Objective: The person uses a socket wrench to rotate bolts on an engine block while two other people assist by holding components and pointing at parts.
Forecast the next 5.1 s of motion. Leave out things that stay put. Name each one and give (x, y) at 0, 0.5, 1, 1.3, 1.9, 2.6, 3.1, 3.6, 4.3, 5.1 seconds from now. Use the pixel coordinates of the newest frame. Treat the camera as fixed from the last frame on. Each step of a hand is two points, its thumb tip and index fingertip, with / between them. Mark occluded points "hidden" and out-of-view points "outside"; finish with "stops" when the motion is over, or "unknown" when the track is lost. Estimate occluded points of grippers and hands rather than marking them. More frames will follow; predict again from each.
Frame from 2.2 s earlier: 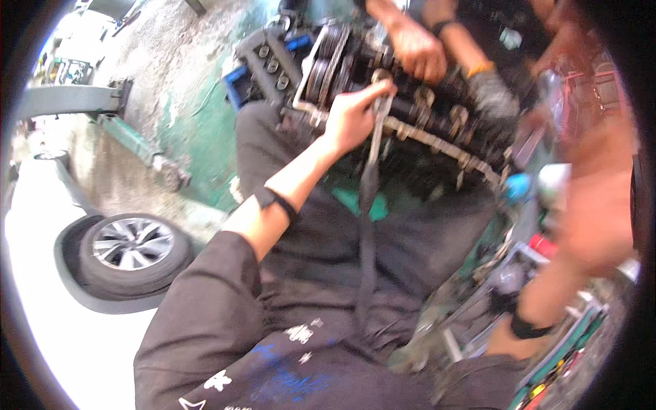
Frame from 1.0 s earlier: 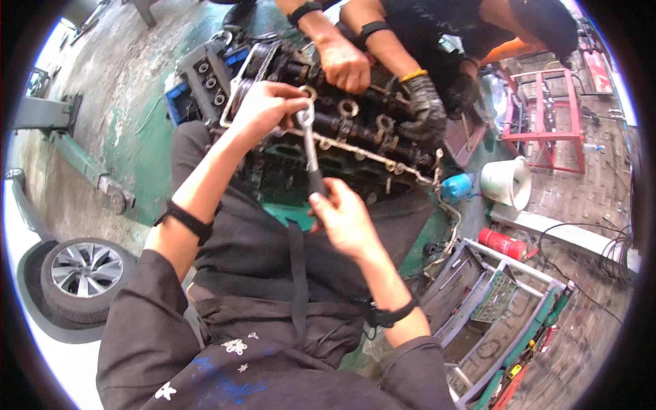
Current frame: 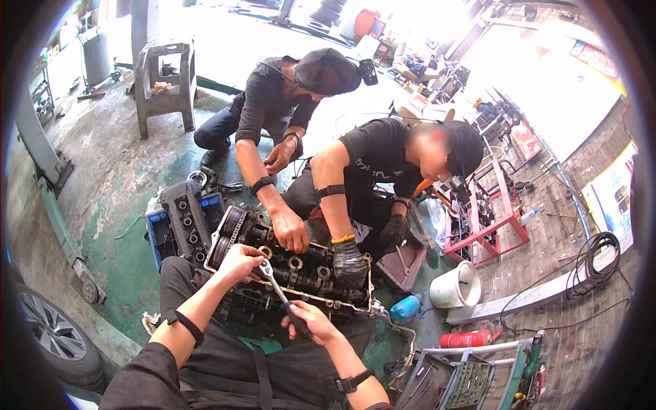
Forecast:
ratchet socket wrench with black grip: (284, 299) (243, 292) (283, 296) (261, 298) (271, 298) (247, 292) (281, 296) (250, 293) (274, 296) (279, 299)
right hand: (291, 303)/(283, 305) (237, 293)/(229, 294) (287, 297)/(277, 299) (260, 298)/(249, 302) (270, 297)/(263, 302) (249, 291)/(233, 295) (284, 292)/(276, 295) (249, 295)/(236, 297) (274, 295)/(268, 298) (279, 291)/(272, 296)

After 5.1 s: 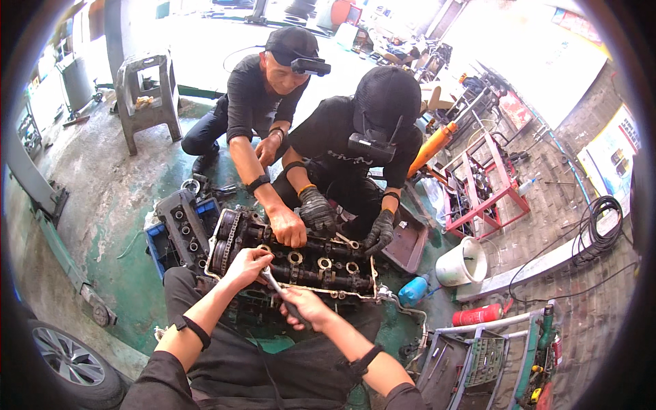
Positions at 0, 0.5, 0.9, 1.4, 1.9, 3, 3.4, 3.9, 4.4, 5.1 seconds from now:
ratchet socket wrench with black grip: (283, 296) (257, 296) (261, 295) (270, 301) (250, 298) (252, 299) (295, 290) (256, 299) (279, 298) (258, 298)
right hand: (281, 289)/(275, 294) (256, 294)/(245, 302) (257, 294)/(249, 304) (264, 309)/(261, 304) (234, 303)/(233, 302) (238, 304)/(237, 303) (301, 291)/(295, 290) (237, 306)/(237, 313) (275, 305)/(274, 306) (245, 304)/(248, 306)

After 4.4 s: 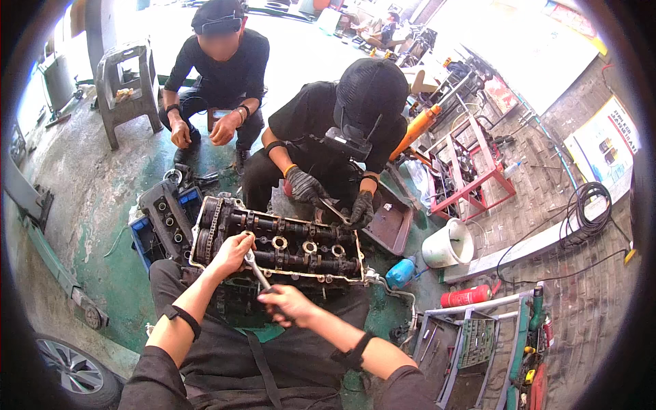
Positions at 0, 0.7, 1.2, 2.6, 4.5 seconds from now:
ratchet socket wrench with black grip: (265, 285) (245, 286) (271, 281) (273, 285) (283, 245)
left hand: (253, 234)/(254, 248) (262, 238)/(259, 249) (260, 244)/(252, 248) (257, 239)/(253, 241) (250, 227)/(252, 228)
right hand: (262, 293)/(261, 293) (232, 294)/(235, 295) (276, 286)/(271, 285) (273, 292)/(269, 295) (292, 241)/(291, 244)

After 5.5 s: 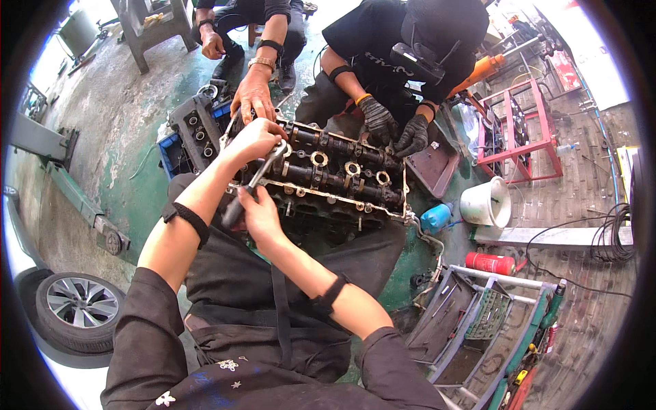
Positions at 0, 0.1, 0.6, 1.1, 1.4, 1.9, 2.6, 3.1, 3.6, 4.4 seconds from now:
ratchet socket wrench with black grip: (254, 181) (265, 185) (322, 173) (256, 182) (273, 189) (321, 176) (294, 190) (318, 182) (302, 190) (266, 192)
left hand: (285, 139)/(287, 138) (280, 136)/(285, 138) (289, 135)/(290, 140) (273, 141)/(279, 135) (283, 158)/(286, 134) (286, 156)/(291, 133) (282, 154)/(292, 136) (285, 155)/(293, 135) (282, 157)/(296, 139) (281, 152)/(282, 134)
right hand: (242, 185)/(241, 185) (256, 191)/(255, 191) (327, 175)/(322, 174) (243, 186)/(237, 185) (265, 196)/(258, 195) (328, 191)/(330, 185) (280, 203)/(285, 202) (324, 194)/(325, 188) (296, 209)/(299, 200) (251, 212)/(251, 214)

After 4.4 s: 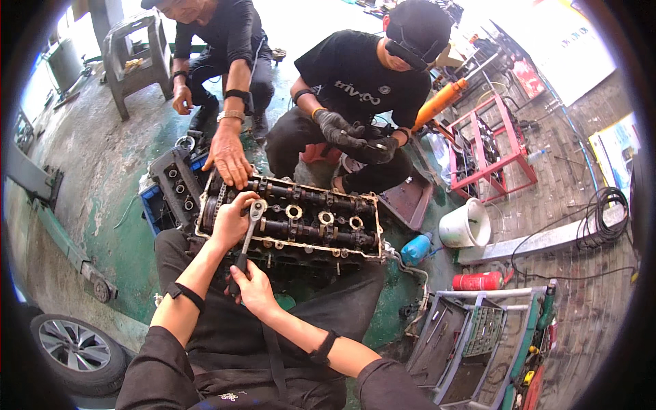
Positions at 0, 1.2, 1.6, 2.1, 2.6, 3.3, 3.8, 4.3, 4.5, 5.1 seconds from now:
ratchet socket wrench with black grip: (246, 246) (271, 241) (266, 242) (262, 235) (243, 243) (272, 230) (282, 246) (269, 245) (251, 249) (292, 229)
left hand: (257, 207)/(257, 190) (252, 207)/(262, 197) (249, 211)/(257, 197) (242, 201)/(251, 190) (243, 200)/(247, 185) (238, 204)/(247, 186) (259, 214)/(263, 199) (259, 209)/(261, 196) (260, 211)/(260, 197) (255, 209)/(257, 195)
right hand: (234, 265)/(234, 267) (277, 262)/(277, 257) (280, 265)/(278, 268) (277, 258)/(276, 257) (247, 263)/(246, 267) (290, 240)/(289, 243) (290, 265)/(289, 258) (278, 274)/(276, 267) (252, 279)/(251, 268) (317, 239)/(312, 237)

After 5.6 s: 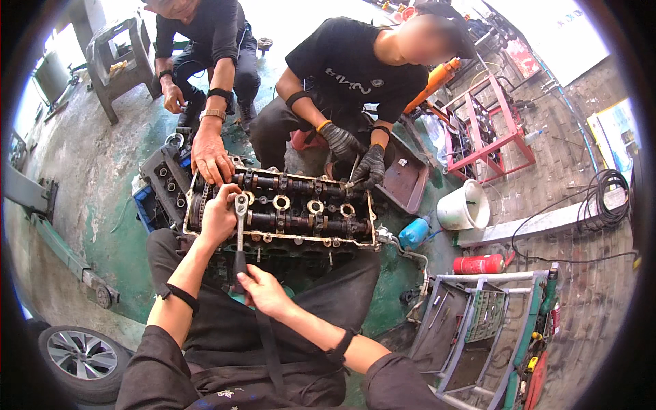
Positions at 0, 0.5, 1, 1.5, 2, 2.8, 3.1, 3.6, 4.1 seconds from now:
ratchet socket wrench with black grip: (241, 243) (280, 224) (247, 244) (280, 224) (246, 243) (250, 241) (253, 242) (268, 237) (252, 242)
right hand: (241, 271)/(237, 270) (306, 232)/(301, 234) (249, 272)/(245, 275) (311, 236)/(307, 236) (246, 280)/(246, 289) (259, 278)/(258, 287) (261, 278)/(260, 286) (292, 260)/(290, 271) (258, 277)/(258, 287)

